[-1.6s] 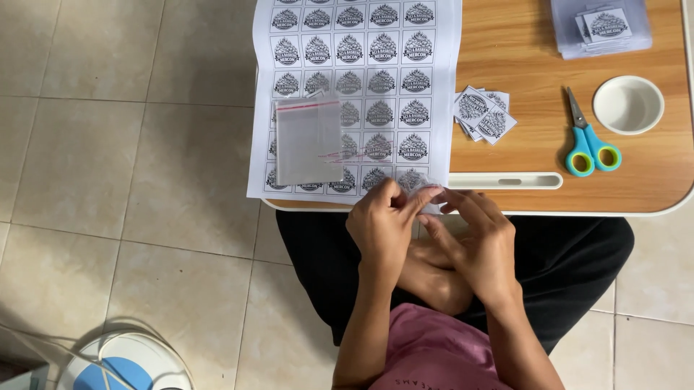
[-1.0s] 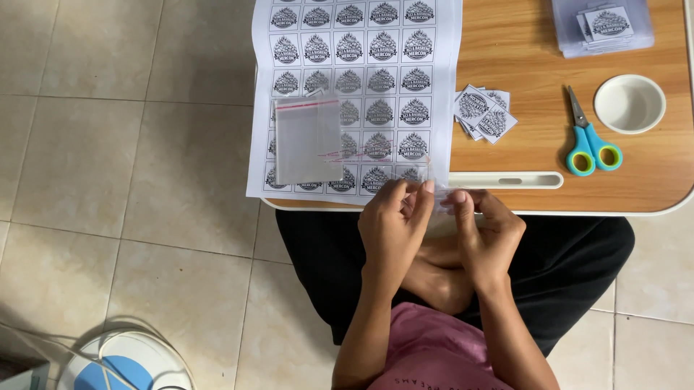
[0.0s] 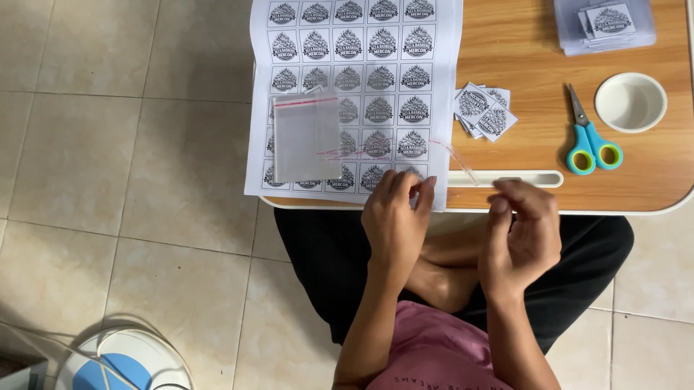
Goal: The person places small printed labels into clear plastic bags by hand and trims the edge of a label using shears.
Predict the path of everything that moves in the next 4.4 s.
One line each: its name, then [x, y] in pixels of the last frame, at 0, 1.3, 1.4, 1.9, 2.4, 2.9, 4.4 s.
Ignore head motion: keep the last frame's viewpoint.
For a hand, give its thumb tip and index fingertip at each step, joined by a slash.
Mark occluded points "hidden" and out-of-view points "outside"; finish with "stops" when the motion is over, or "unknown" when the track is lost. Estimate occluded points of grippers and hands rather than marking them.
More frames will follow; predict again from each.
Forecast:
clear plastic bag: [453, 175] [454, 184] [465, 178] [452, 189] [444, 186] [435, 191] [400, 197]
left hand: [435, 178]/[418, 192] [437, 190]/[447, 181] [421, 185]/[422, 162] [410, 183]/[421, 161] [434, 201]/[430, 155] [437, 205]/[419, 150] [359, 181]/[364, 137]
right hand: [500, 193]/[503, 184] [457, 188]/[456, 170] [474, 183]/[471, 166] [515, 184]/[459, 168] [535, 190]/[459, 157] [518, 196]/[447, 167] [478, 128]/[506, 111]

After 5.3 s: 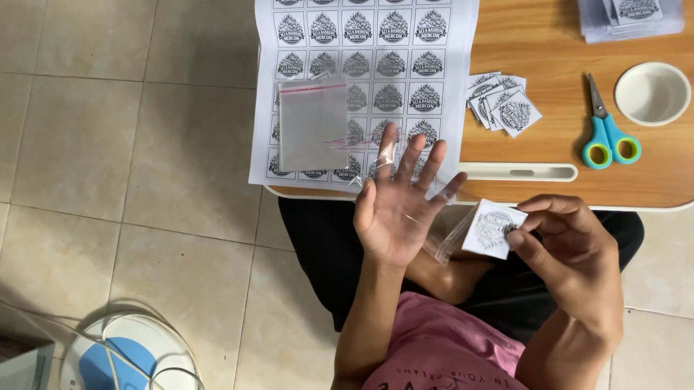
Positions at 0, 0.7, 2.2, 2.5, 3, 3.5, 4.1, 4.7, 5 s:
clear plastic bag: [414, 206] [425, 213] [460, 209] [451, 211] [454, 199] [456, 182] [462, 173] [397, 121] [397, 121]
small printed paper label: [493, 230] [469, 215] [454, 210] [436, 202] [436, 191] [449, 181] [458, 184] [527, 162] [503, 156]
left hand: [372, 182]/[392, 125] [391, 186]/[408, 137] [443, 198]/[456, 148] [410, 182]/[434, 140] [400, 179]/[433, 135] [418, 169]/[440, 118] [433, 166]/[456, 121] [381, 107]/[322, 98] [498, 182]/[471, 142]
right hand: [514, 244]/[526, 207] [488, 226]/[483, 216] [483, 219]/[489, 216] [507, 241]/[468, 223] [483, 263]/[444, 220] [467, 235]/[458, 210] [495, 217]/[482, 192] [573, 216]/[557, 181] [561, 214]/[528, 178]

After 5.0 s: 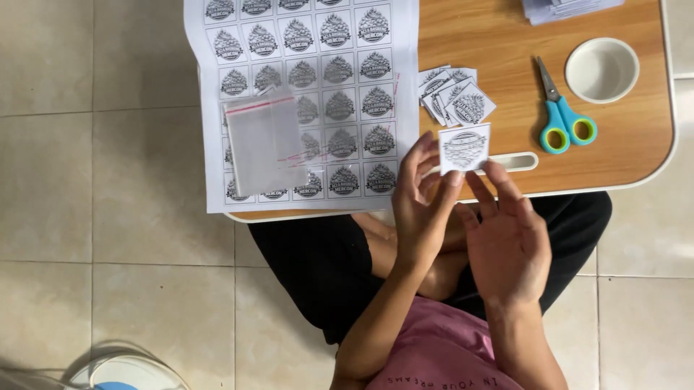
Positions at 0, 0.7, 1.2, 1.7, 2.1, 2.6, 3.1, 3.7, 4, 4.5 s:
small printed paper label: [464, 148] [443, 149] [426, 150] [461, 142] [483, 153] [504, 166] [495, 174] [500, 180] [495, 186] [467, 154]
blue-handled scissors: [560, 109] [560, 109] [566, 108] [605, 168] [566, 182] [558, 179] [570, 176] [576, 176] [560, 177] [548, 197]
left hand: [460, 178]/[431, 136] [451, 168]/[447, 175] [438, 160]/[448, 154] [465, 163]/[471, 131] [484, 173]/[490, 182] [506, 186]/[487, 219] [499, 195]/[470, 229] [485, 186]/[482, 181] [490, 196]/[479, 188] [469, 160]/[462, 165]
right hand: [528, 204]/[493, 168] [559, 136]/[581, 123] [577, 126]/[586, 100] [594, 205]/[608, 174] [544, 212]/[545, 167] [508, 201]/[527, 163] [515, 191]/[533, 156] [517, 188]/[546, 160] [501, 190]/[528, 163] [517, 233]/[503, 181]

